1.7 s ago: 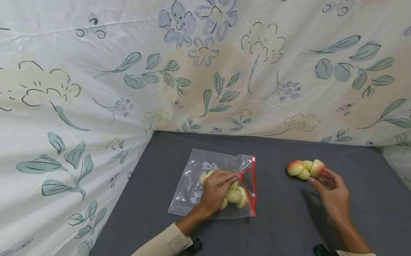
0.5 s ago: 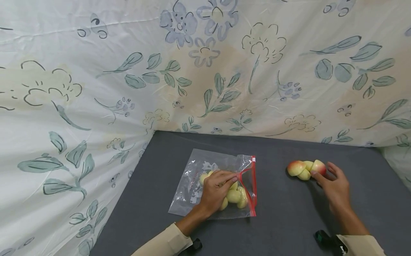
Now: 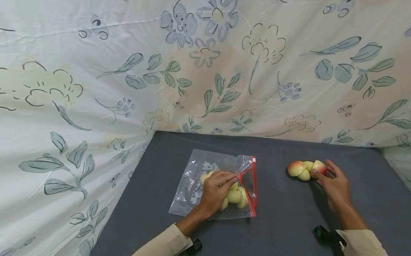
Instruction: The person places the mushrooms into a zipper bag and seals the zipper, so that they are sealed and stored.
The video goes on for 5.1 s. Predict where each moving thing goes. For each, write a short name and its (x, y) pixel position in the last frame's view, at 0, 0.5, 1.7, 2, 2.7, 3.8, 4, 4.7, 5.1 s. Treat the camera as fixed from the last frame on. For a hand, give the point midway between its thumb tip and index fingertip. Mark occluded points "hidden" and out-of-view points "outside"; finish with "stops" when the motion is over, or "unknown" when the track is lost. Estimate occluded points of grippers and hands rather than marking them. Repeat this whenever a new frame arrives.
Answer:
yellow and red toy mushroom cluster: (316, 169) (316, 169) (320, 171) (323, 172) (318, 173) (293, 180) (289, 181) (274, 189) (268, 192)
right hand: (322, 164) (321, 166) (330, 169) (333, 169) (328, 172) (303, 180) (298, 182) (282, 189) (275, 191)

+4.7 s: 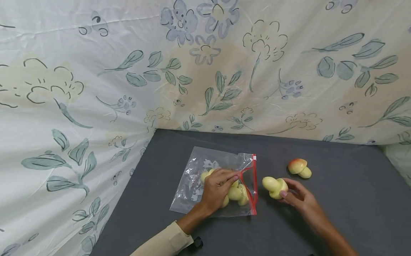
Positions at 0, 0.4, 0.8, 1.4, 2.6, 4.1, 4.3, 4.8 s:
yellow and red toy mushroom cluster: (275, 187) (268, 189) (260, 189) (253, 189) (242, 187) stops
right hand: (282, 187) (276, 189) (269, 189) (261, 189) (252, 187) (253, 190) (253, 189) (260, 187)

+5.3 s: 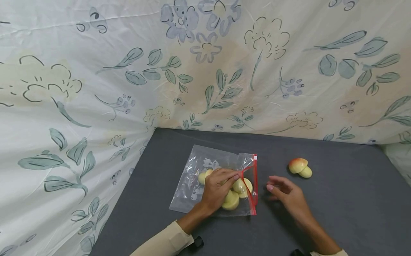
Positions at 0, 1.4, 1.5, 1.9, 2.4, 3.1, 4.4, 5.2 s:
yellow toy mushroom with red cap: (300, 167) (300, 167) (300, 167) (300, 167) (300, 167) (300, 167) (294, 174) (281, 183)
right hand: (271, 183) (301, 171) (302, 171) (307, 168) (311, 165) (307, 164) (300, 172) (287, 181)

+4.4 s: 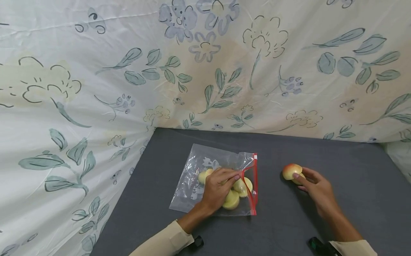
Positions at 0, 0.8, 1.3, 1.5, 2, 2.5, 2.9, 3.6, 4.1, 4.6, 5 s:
yellow toy mushroom with red cap: (293, 173) (280, 182) (273, 185) (271, 186) (264, 185) (256, 183) (253, 181) (250, 179) (248, 177) (245, 175) (242, 173)
right hand: (300, 171) (287, 180) (280, 183) (278, 184) (272, 184) (263, 183) (259, 182) (255, 179) (254, 179) (253, 177) (250, 178)

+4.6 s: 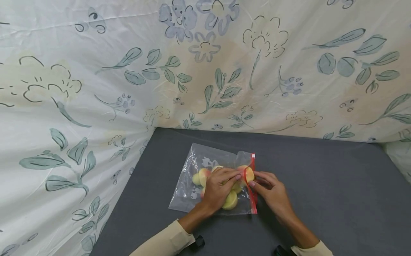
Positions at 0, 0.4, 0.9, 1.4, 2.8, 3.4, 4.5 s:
clear zipper bag with red seal: (215, 181) (215, 180) (215, 180) (216, 179) (219, 173) (211, 164) (220, 177)
yellow toy mushroom with red cap: (245, 175) (242, 173) (236, 167) (240, 169) stops
left hand: (243, 175) (243, 175) (244, 175) (244, 174) (221, 148) (204, 134) (242, 164)
right hand: (253, 177) (249, 177) (248, 176) (252, 176) (290, 177) (293, 178) (287, 177)

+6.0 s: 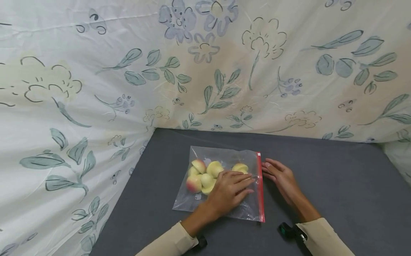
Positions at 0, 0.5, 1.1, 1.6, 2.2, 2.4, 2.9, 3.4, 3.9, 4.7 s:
left hand: (256, 187) (257, 190) (257, 193) (257, 188) (258, 154) stops
right hand: (269, 161) (264, 156) (260, 155) stops

